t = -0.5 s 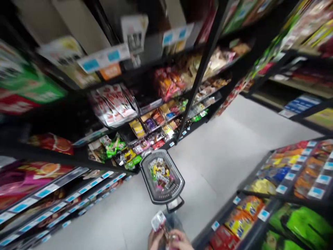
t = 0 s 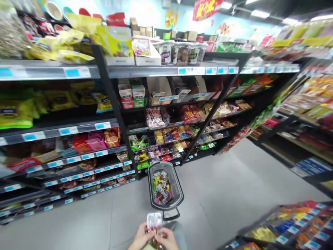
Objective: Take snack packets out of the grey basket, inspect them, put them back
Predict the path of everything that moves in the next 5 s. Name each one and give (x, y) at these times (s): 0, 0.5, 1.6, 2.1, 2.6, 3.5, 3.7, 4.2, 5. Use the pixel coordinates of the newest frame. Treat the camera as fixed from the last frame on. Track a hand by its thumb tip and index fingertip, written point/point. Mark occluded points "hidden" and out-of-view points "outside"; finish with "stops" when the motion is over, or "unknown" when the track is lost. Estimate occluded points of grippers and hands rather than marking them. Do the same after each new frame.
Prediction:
pink and white snack packet: (155, 228) (145, 232) (167, 232) (172, 235) (169, 240) (171, 239) (172, 234) (167, 229) (165, 238)
left hand: (159, 232)/(155, 227) (148, 236)/(146, 232) (164, 246)/(163, 241) outside (165, 249)/(164, 249) (162, 246)/(162, 245) (161, 244)/(161, 239) outside/(166, 231) (162, 249)/(161, 235)

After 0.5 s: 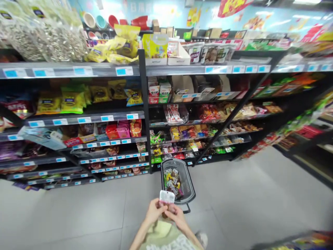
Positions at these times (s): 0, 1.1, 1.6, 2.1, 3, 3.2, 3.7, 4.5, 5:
pink and white snack packet: (166, 204) (188, 205) (193, 207) (190, 210) (192, 210) (192, 207) (189, 201) (187, 208) (187, 210)
left hand: (169, 207)/(166, 206) (186, 214)/(184, 212) (189, 216)/(186, 218) (188, 214)/(186, 216) (184, 212)/(183, 214) (183, 211)/(182, 209) (191, 229)/(188, 202) (185, 214)/(182, 207) (186, 216)/(183, 208)

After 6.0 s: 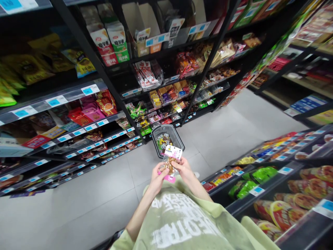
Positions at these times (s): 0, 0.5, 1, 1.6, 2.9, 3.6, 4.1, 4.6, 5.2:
pink and white snack packet: (170, 164) (167, 161) (166, 161) (162, 159) (165, 160) stops
left hand: (169, 169)/(167, 164) (165, 166)/(164, 161) (163, 166)/(163, 161) (161, 164)/(159, 161) (163, 165)/(161, 164) (167, 165)/(165, 165) (166, 165)/(166, 168) (166, 167)/(165, 170) (164, 166)/(163, 163)
right hand: (171, 162)/(173, 157) (172, 161)/(171, 157) (170, 160)/(170, 157) (169, 163)/(169, 159) (167, 166)/(170, 164) (167, 166)/(170, 160) (165, 169)/(168, 163) (166, 169)/(168, 161) (166, 166)/(169, 162)

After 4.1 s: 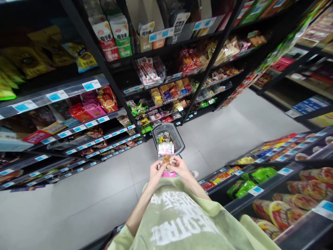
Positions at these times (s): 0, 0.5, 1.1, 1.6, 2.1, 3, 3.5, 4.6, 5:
pink and white snack packet: (167, 160) (167, 161) (167, 159) (164, 158) (167, 162) (169, 164) (169, 165) (172, 165) (167, 159)
left hand: (167, 163)/(167, 166) (167, 165)/(166, 168) (165, 163)/(164, 161) (165, 163)/(162, 158) (169, 167)/(167, 164) (172, 169)/(169, 166) (170, 169)/(167, 166) (173, 170)/(169, 168) (166, 165)/(166, 162)
right hand: (166, 166)/(169, 161) (167, 167)/(169, 159) (167, 164)/(170, 160) (170, 160)/(174, 154) (170, 161)/(173, 153) (170, 162)/(174, 154) (169, 161)/(172, 154) (171, 160)/(174, 154) (171, 158)/(176, 153)

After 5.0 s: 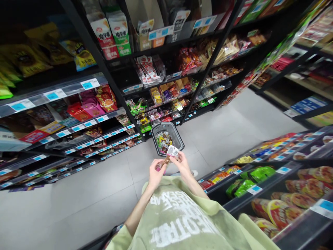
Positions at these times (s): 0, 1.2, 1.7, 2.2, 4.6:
pink and white snack packet: (167, 159) (167, 165) (167, 168) (160, 162) (167, 140)
left hand: (166, 164)/(166, 161) (168, 163)/(167, 160) (164, 159)/(164, 161) (153, 156)/(156, 163) (163, 148)/(159, 146)
right hand: (171, 157)/(175, 152) (169, 160)/(168, 161) (167, 164)/(166, 164) (167, 163)/(165, 162) (173, 141)/(172, 140)

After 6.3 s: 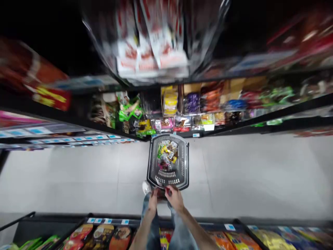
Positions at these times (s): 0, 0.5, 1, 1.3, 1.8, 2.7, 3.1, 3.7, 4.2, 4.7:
pink and white snack packet: (163, 187) (173, 227) outside outside outside hidden hidden hidden hidden hidden
right hand: (167, 190)/(165, 190) outside outside unknown

